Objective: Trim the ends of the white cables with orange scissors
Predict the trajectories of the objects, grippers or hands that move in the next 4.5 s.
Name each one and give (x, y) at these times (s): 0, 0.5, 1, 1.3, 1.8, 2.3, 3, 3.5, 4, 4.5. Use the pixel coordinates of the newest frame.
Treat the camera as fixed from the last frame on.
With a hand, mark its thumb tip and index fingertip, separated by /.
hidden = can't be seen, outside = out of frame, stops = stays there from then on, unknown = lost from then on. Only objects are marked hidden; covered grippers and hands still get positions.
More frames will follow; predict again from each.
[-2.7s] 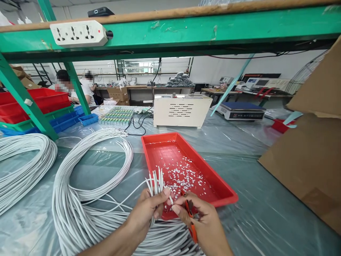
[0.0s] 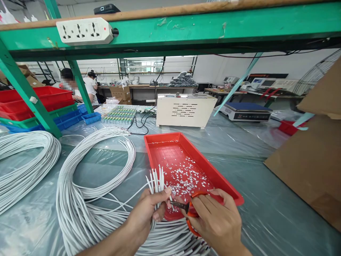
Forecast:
orange-handled scissors: (191, 210) (215, 206) (202, 217) (210, 214) (209, 210) (203, 207) (203, 209) (202, 211) (202, 212) (211, 217)
bunch of white cables: (157, 189) (158, 189) (160, 190) (153, 193) (166, 205) (171, 207) (166, 198) stops
left hand: (171, 188)/(172, 202) (171, 188)/(173, 200) (176, 187)/(180, 203) (178, 191)/(177, 190) (186, 211)/(190, 212) (192, 212)/(193, 197) (186, 202)/(183, 195) (188, 204)/(184, 197) (188, 205)/(185, 198) (186, 202)/(181, 188)
right hand: (188, 203)/(193, 212) (200, 188)/(207, 203) (187, 206)/(186, 206) (196, 203)/(191, 200) (189, 202)/(191, 206) (185, 203)/(186, 202) (196, 201)/(207, 214) (197, 204)/(206, 216) stops

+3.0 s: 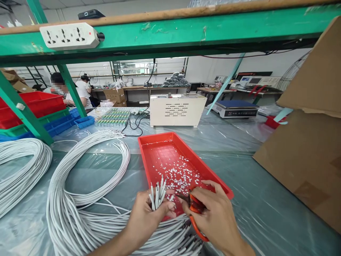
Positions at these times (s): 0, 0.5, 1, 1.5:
orange-handled scissors: (193, 207) (192, 209) (192, 210) (200, 214)
left hand: (176, 201)/(174, 194) (177, 203)/(174, 197) (177, 204)/(175, 197) (175, 201)/(172, 188)

